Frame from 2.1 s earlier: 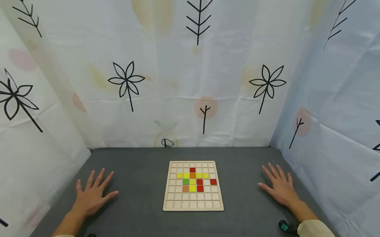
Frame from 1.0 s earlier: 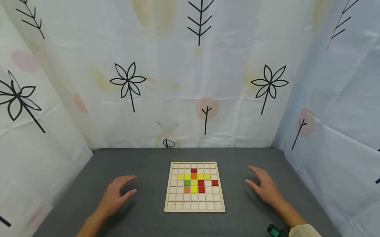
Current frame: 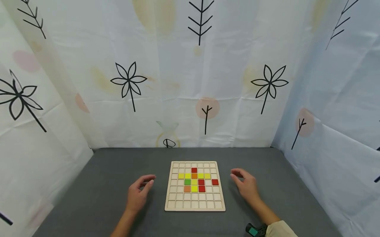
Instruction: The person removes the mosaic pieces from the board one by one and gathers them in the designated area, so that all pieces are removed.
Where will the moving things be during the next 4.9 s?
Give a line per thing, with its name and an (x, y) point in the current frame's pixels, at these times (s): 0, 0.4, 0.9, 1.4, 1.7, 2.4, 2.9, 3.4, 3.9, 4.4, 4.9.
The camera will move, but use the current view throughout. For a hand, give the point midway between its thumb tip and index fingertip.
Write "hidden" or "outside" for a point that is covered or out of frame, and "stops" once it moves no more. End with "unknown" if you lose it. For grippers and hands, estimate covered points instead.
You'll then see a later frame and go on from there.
red square mosaic tile: (215, 182) (215, 182) (215, 182) (215, 182) (215, 182) (215, 182) (215, 182) (215, 182) (216, 182) (218, 178) (223, 173)
left hand: (152, 179) (160, 183) (166, 191) (170, 197) (171, 199) unknown
right hand: (231, 175) (223, 176) (218, 179) (215, 182) (215, 183) (214, 184) (214, 184) (215, 184) (215, 184) (217, 181) (222, 176)

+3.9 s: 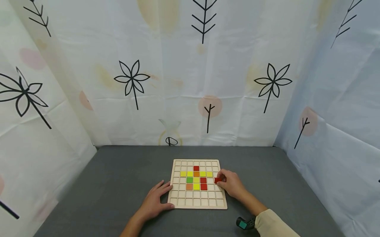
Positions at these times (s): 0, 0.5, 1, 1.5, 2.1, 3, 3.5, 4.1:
red square mosaic tile: (218, 180) (220, 176) (225, 172) (227, 167) stops
right hand: (217, 182) (219, 179) (224, 174) (227, 169) (229, 166) (228, 165) (228, 164) (222, 169)

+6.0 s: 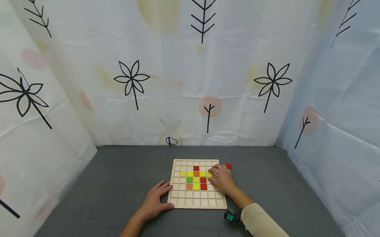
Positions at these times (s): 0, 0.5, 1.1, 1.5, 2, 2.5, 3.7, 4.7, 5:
yellow square mosaic tile: (210, 174) (210, 174) (210, 174) (210, 173) (210, 173) (219, 171) (234, 168) stops
right hand: (207, 176) (207, 176) (207, 175) (207, 175) (208, 176) (217, 172) (233, 168) stops

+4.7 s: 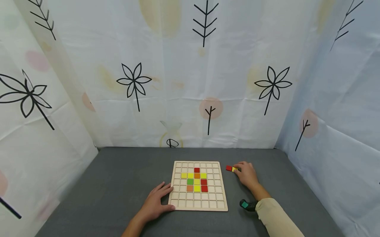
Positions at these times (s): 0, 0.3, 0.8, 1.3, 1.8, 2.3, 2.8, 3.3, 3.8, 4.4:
right hand: (234, 170) (234, 168) (225, 167) (215, 171) (209, 174) (204, 175) stops

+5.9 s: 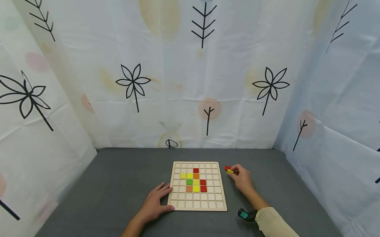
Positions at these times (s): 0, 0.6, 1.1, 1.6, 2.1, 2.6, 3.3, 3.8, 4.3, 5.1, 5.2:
yellow square mosaic tile: (230, 172) (237, 170) stops
right hand: (230, 174) (238, 172) (241, 172) (242, 172) (241, 171) (234, 166) (213, 172) (204, 179) (203, 182) stops

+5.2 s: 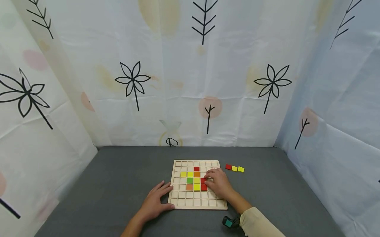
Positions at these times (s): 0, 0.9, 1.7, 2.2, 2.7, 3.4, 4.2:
red square mosaic tile: (203, 180) (203, 180) (204, 180) (212, 175) (223, 172) (227, 172) (226, 173)
right hand: (204, 181) (203, 181) (203, 181) (210, 177) (221, 173) (227, 173) (226, 172)

